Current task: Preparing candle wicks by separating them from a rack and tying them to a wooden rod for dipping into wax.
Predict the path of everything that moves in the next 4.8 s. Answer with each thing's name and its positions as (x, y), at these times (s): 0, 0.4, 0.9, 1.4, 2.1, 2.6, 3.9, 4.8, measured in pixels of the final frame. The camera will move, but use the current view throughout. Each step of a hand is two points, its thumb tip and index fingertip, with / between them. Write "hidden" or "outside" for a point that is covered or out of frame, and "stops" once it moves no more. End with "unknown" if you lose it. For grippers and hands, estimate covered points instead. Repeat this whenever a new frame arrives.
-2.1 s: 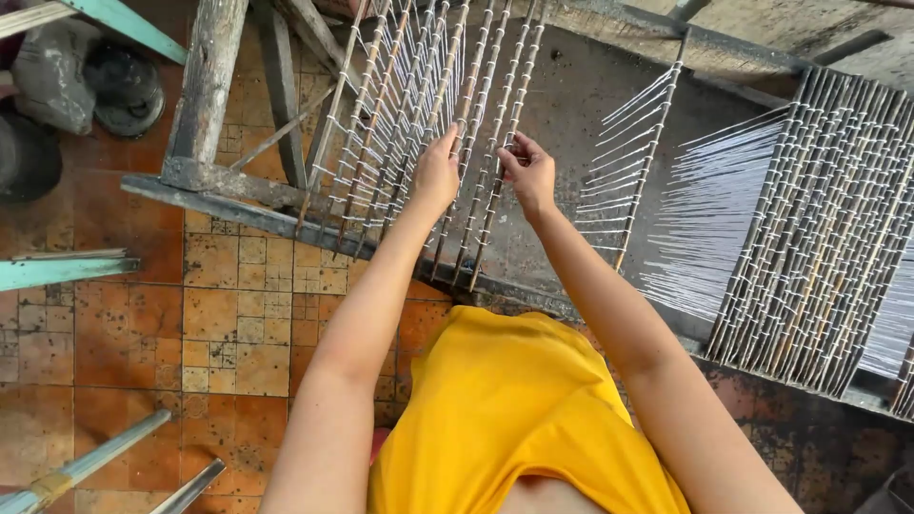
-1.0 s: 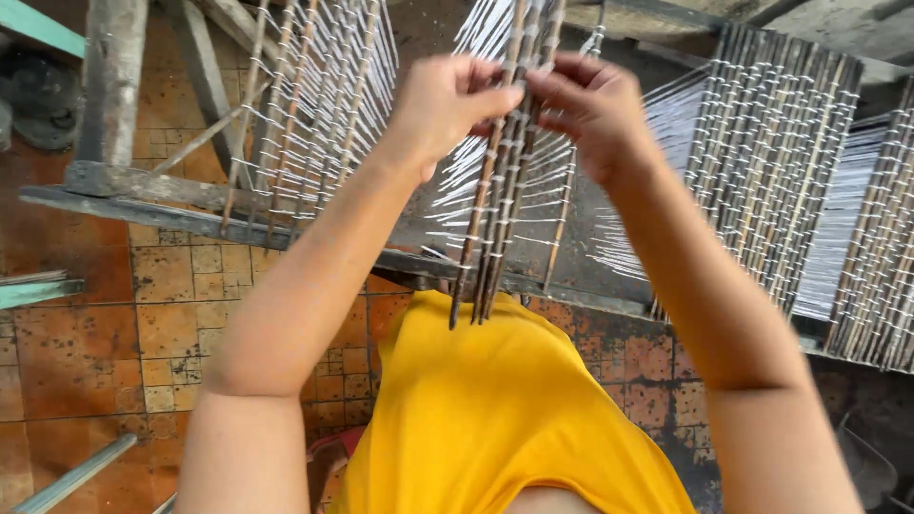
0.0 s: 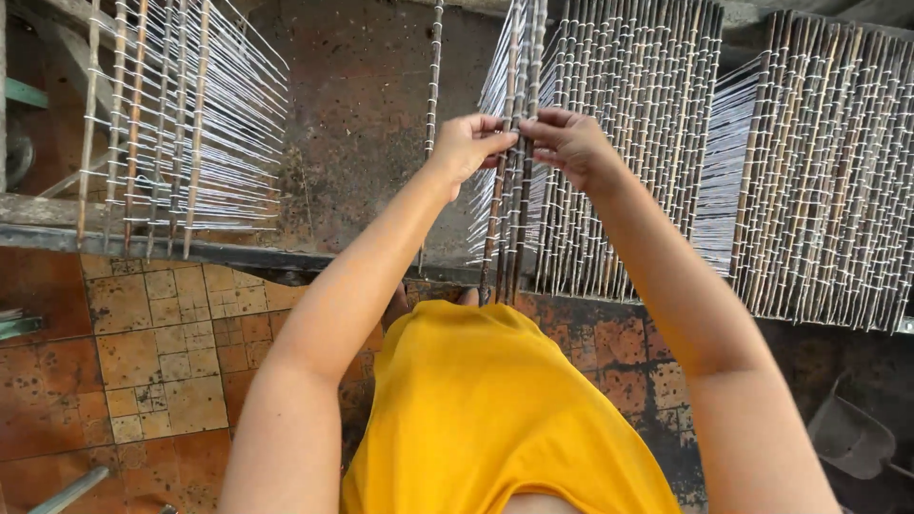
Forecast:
first bunch of wooden rods with wicks: (520, 128) (517, 145) (521, 153) (536, 153) (536, 147) (537, 149) (539, 157) hidden
left hand: (515, 139)/(511, 129) (512, 154)/(508, 144) (516, 160)/(513, 153) (527, 161)/(523, 156) (519, 150)/(520, 151) (519, 154)/(520, 157) (621, 301)/(638, 257) (167, 152)/(153, 128)
right hand: (522, 125)/(527, 120) (521, 145)/(527, 138) (525, 156)/(534, 140) (540, 163)/(546, 153) (508, 302)/(514, 232) (508, 300)/(513, 230) (610, 311)/(642, 248) (275, 195)/(264, 170)

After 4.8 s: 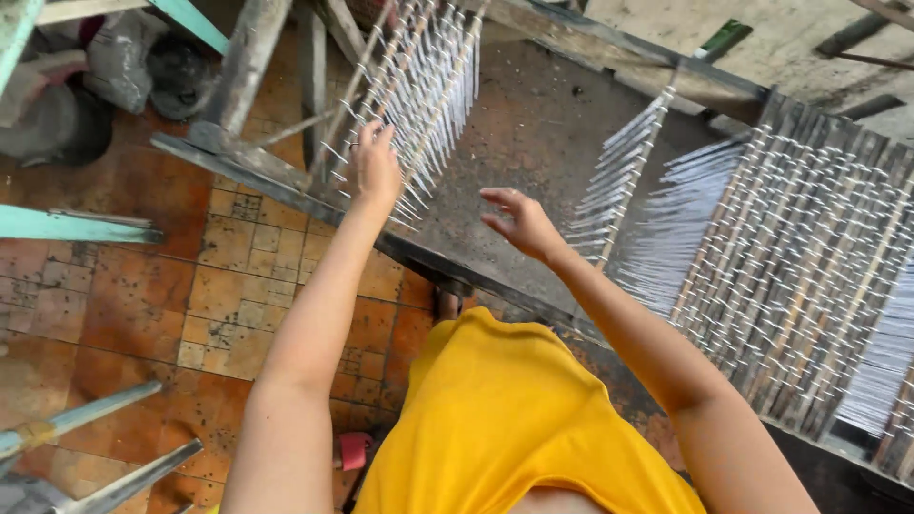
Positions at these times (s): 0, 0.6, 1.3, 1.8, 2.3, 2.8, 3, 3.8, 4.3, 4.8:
second bunch of wooden rods with wicks: (420, 103) (408, 94) (411, 116) (427, 98) (739, 136) (825, 237) (798, 245) (727, 236) (710, 233) (681, 236)
left hand: (395, 153)/(394, 131) (376, 122)/(384, 90) (405, 140)/(410, 95) (423, 124)/(428, 62) (751, 123)/(740, 115) (831, 247)/(851, 166) (796, 261)/(808, 182) (728, 254)/(733, 182) (707, 255)/(715, 185) (680, 248)/(685, 199)
right hand: (482, 220)/(480, 195) (416, 123)/(427, 126) (414, 122)/(421, 129) (435, 102)/(436, 110) (772, 93)/(789, 86) (849, 224)/(837, 222) (808, 233)/(800, 238) (731, 227)/(723, 230) (714, 232)/(704, 232) (689, 231)/(683, 232)

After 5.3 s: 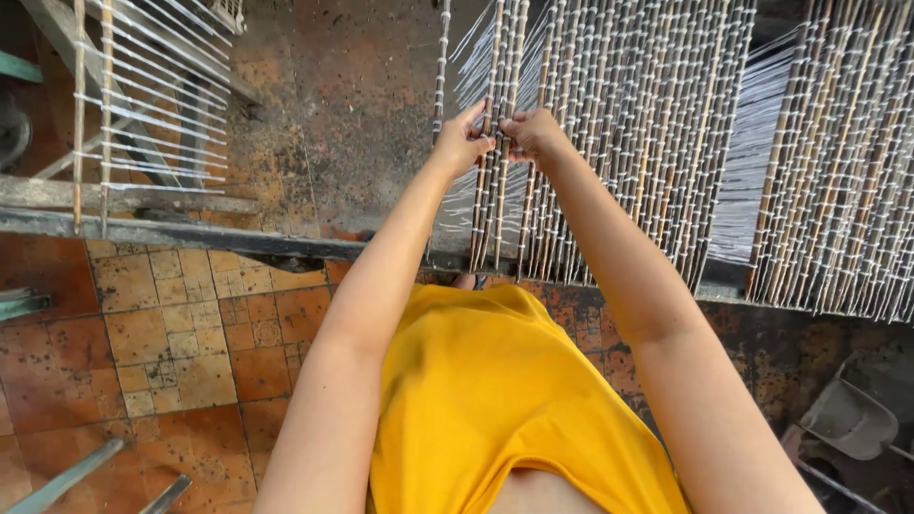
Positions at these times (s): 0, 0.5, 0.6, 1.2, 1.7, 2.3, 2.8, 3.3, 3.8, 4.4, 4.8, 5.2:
second bunch of wooden rods with wicks: (498, 128) (502, 132) (503, 131) (521, 133) (519, 136) (518, 138) (532, 117) stops
left hand: (495, 139)/(484, 99) (498, 144)/(488, 100) (498, 142)/(488, 100) (513, 140)/(503, 100) (507, 133)/(502, 109) (513, 130)/(504, 99) (503, 89)/(495, 73) (496, 32)/(490, 24) (483, 57)/(489, 51) (474, 48)/(483, 49) (498, 22)/outside (496, 165)/(511, 143)
right hand: (502, 121)/(510, 120) (507, 126)/(505, 124) (508, 131)/(509, 122) (496, 187)/(515, 140) (496, 283)/(499, 200) (492, 278)/(502, 207) (485, 276)/(504, 199) (475, 224)/(491, 162) (483, 211)/(494, 147) (487, 214)/(495, 145) (501, 216)/(526, 157) (543, 241)/(541, 199)

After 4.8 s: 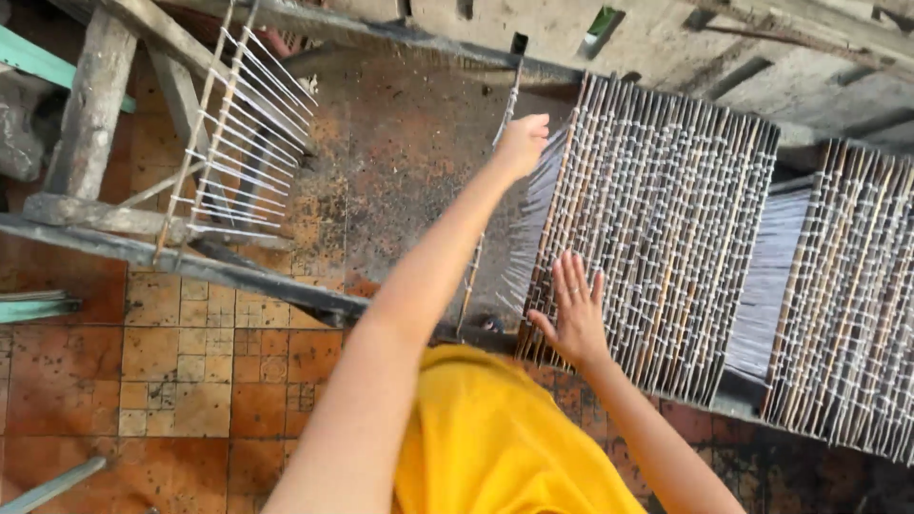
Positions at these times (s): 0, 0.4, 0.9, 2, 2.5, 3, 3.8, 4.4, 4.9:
pair of wooden rods with wicks: (210, 126) (210, 126) (210, 126) (246, 133) (254, 141) (253, 130) (551, 129) (589, 192) (540, 224)
left hand: (543, 142)/(547, 119) (529, 265)/(546, 249) (524, 374)/(543, 321) (193, 148)/(186, 129) (211, 148)/(213, 128) (198, 133)/(206, 106) (529, 154)/(532, 117) (595, 222)/(587, 181) (547, 244)/(540, 216)
right hand: (529, 312)/(557, 262) (564, 340)/(567, 302) unknown

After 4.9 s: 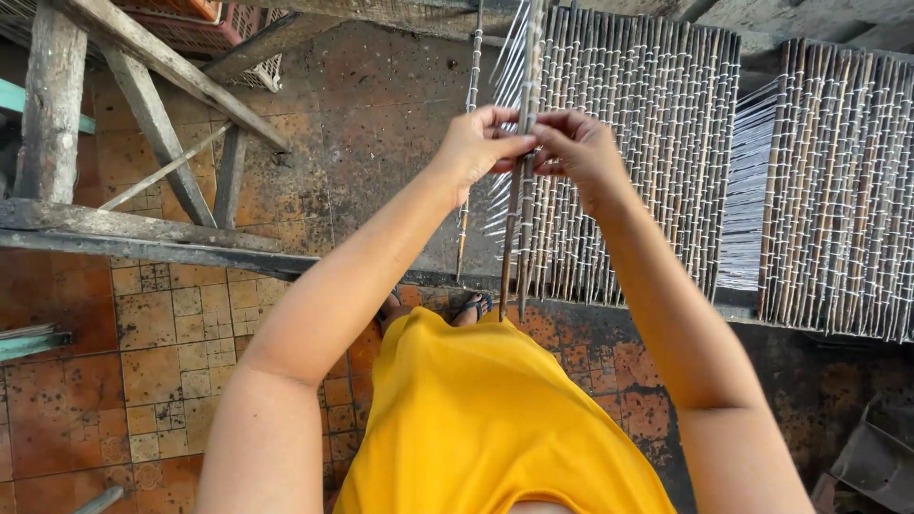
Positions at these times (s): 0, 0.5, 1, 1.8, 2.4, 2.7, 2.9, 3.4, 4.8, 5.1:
pair of wooden rods with wicks: (526, 140) (510, 156) (518, 166) (516, 172) (517, 170) (518, 171) (519, 170) (519, 147) hidden hidden
left hand: (535, 144)/(525, 123) (519, 164)/(511, 152) (519, 167)/(514, 157) (521, 166)/(513, 161) (519, 166)/(512, 154) (517, 166)/(510, 154) (518, 165)/(509, 153) (498, 171)/(501, 153) (818, 489)/(819, 489) outside/(902, 503)
right hand: (534, 133)/(536, 128) (516, 165)/(521, 153) (511, 234)/(528, 186) (492, 302)/(494, 239) (491, 299)/(491, 241) unknown

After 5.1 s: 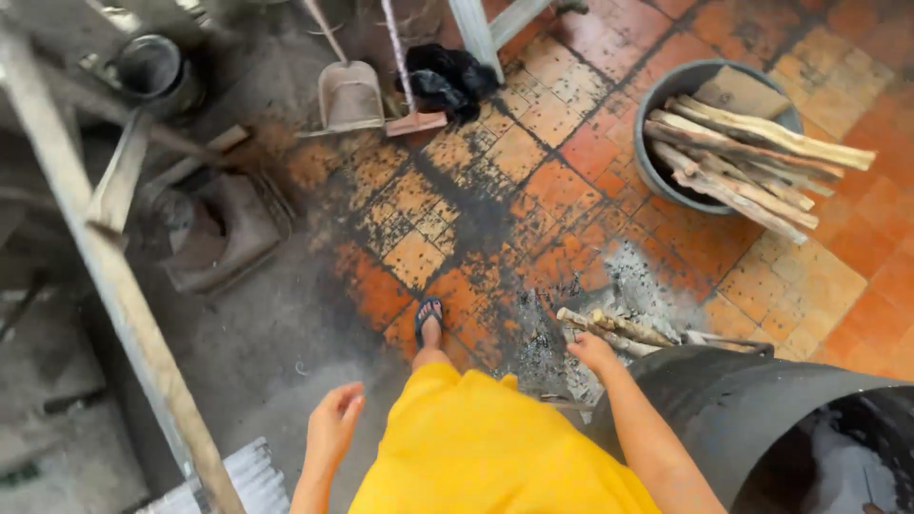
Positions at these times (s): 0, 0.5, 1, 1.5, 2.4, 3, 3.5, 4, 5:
left hand: (361, 398)/(364, 387) (564, 14)/(571, 8) outside outside outside outside outside outside outside
right hand: (570, 345)/(578, 338) (582, 368)/(582, 371) (727, 87)/(734, 85) outside/(738, 5) outside outside outside outside outside

